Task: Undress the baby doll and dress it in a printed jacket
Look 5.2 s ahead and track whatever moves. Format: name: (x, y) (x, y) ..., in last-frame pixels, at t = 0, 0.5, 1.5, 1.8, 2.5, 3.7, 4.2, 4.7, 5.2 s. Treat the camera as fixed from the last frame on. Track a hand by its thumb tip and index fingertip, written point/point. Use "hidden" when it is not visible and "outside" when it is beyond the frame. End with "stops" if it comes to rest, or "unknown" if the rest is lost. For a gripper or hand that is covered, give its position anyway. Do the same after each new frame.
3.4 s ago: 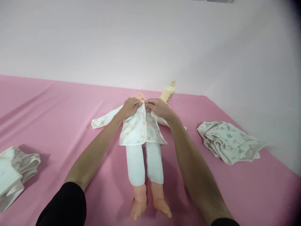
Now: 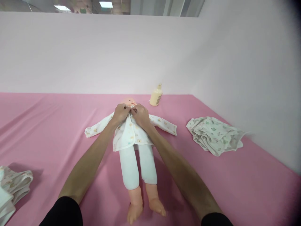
right hand: (132, 109)/(133, 113) (132, 110)/(132, 111) (135, 109)/(138, 111) (138, 110)/(139, 108) (132, 108)/(136, 113) (134, 109)/(133, 110) stops

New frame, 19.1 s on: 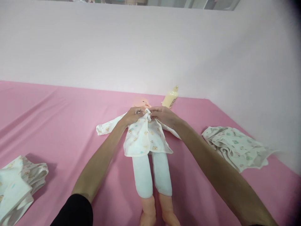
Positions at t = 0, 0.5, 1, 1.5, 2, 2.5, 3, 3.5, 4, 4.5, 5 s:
right hand: (149, 115)/(145, 114) (149, 116)/(144, 113) (149, 114)/(146, 115) (146, 111)/(146, 114) (148, 112)/(146, 114) (147, 113)/(146, 112) (146, 114)/(144, 110) (149, 111)/(146, 110) (152, 109)/(149, 113) (147, 112)/(151, 112) (149, 111)/(149, 111)

